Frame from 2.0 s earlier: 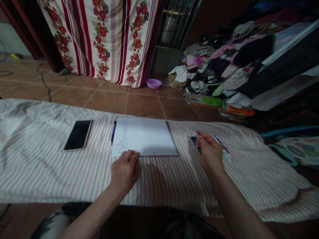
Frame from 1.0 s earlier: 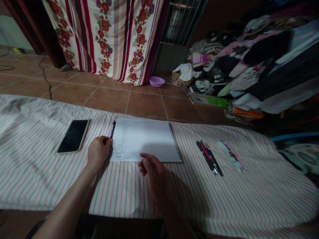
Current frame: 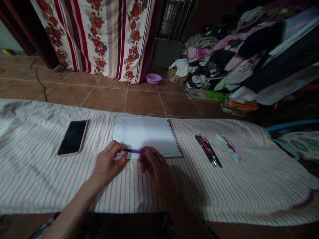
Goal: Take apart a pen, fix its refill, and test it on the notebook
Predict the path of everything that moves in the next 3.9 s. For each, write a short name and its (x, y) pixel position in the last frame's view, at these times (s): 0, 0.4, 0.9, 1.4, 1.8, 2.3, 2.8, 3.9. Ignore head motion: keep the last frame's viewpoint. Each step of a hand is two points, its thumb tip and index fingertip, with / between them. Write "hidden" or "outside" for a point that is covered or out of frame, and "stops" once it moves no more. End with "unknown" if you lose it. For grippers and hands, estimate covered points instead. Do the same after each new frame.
purple pen with black grip: (140, 152) (140, 146) (126, 145) (131, 145) (133, 141) (140, 143) (145, 144) (147, 145)
left hand: (124, 152)/(125, 150) (132, 150)/(137, 147) (125, 143)/(126, 143) (128, 143)/(129, 142) (136, 142)/(136, 140) (144, 144)/(143, 141) (149, 144)/(149, 142) (147, 143)/(147, 143)
right hand: (146, 149)/(141, 152) (157, 145)/(145, 149) (152, 143)/(132, 144) (150, 148)/(137, 144) (152, 144)/(143, 141) (156, 146)/(148, 142) (158, 145)/(155, 142) (158, 145)/(154, 143)

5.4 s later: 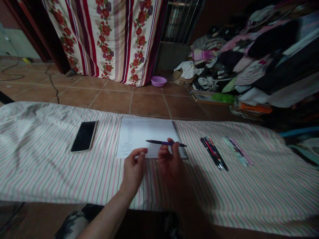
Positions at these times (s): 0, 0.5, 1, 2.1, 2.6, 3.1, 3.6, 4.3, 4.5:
purple pen with black grip: (166, 143) (165, 147) (176, 149) (172, 155) (170, 161) (171, 159) (173, 161) (168, 159) (168, 158)
left hand: (145, 152)/(148, 151) (144, 175)/(153, 171) (149, 172)/(155, 169) (146, 172)/(151, 169) (145, 174)/(149, 168) (146, 174)/(150, 167) (146, 174)/(150, 167) stops
right hand: (176, 142)/(169, 140) (168, 144)/(165, 145) (174, 142)/(170, 144) (159, 151)/(160, 153) (157, 154)/(155, 152) (157, 154)/(156, 153) (158, 154)/(157, 153) (156, 153)/(154, 154) (156, 153)/(154, 154)

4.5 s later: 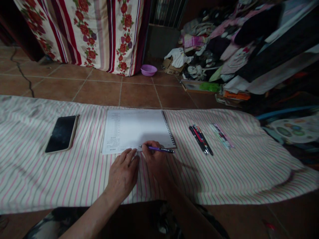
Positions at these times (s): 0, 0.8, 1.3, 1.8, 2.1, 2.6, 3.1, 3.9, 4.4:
purple pen with black grip: (158, 149) (157, 148) (156, 148) (155, 149) (155, 148) (158, 148) (157, 149) (133, 168) (124, 156)
left hand: (136, 164)/(139, 159) (135, 164)/(140, 159) (135, 164)/(139, 159) (135, 164)/(139, 159) (135, 164)/(139, 158) (135, 164)/(139, 159) (135, 164)/(139, 159) (132, 154)/(133, 153) (127, 157)/(129, 154)
right hand: (146, 145)/(143, 146) (146, 145)/(143, 146) (144, 144)/(143, 146) (143, 145)/(142, 147) (143, 145)/(141, 148) (146, 144)/(144, 146) (145, 145)/(143, 146) (133, 160)/(127, 151) (133, 152)/(132, 149)

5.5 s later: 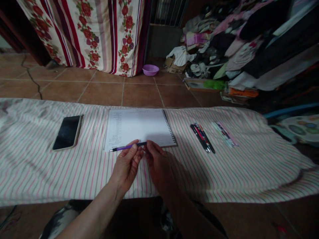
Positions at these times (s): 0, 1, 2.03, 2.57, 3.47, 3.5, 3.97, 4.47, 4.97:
left hand: (137, 146)/(137, 141) (132, 147)/(133, 143) (131, 147)/(133, 144) (130, 148)/(131, 145) (132, 150)/(133, 145) stops
right hand: (149, 146)/(144, 143) (144, 144)/(140, 138) (145, 143)/(142, 141) (144, 143)/(142, 145) stops

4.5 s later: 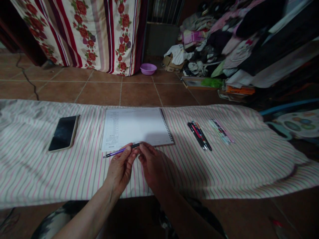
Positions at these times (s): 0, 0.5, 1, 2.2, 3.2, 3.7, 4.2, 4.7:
small metal pen tip: hidden hidden hidden hidden hidden (143, 145) (144, 144) (159, 150)
right hand: (142, 147)/(138, 147) (143, 146)/(138, 146) (141, 149)/(138, 147) (142, 154)/(137, 147) (142, 153)/(138, 146) (146, 158)/(141, 147) (147, 157)/(141, 148) (159, 151)/(160, 153)

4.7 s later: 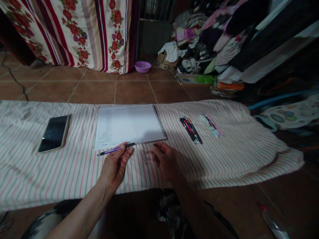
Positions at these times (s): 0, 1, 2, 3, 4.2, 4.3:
left hand: (124, 148)/(125, 144) (124, 149)/(126, 145) (123, 149)/(125, 145) (126, 150)/(126, 150) stops
right hand: (152, 146)/(153, 148) (156, 148)/(158, 152) (144, 150)/(144, 155) (137, 153)/(135, 146) (132, 157)/(130, 150) (132, 157)/(129, 151)

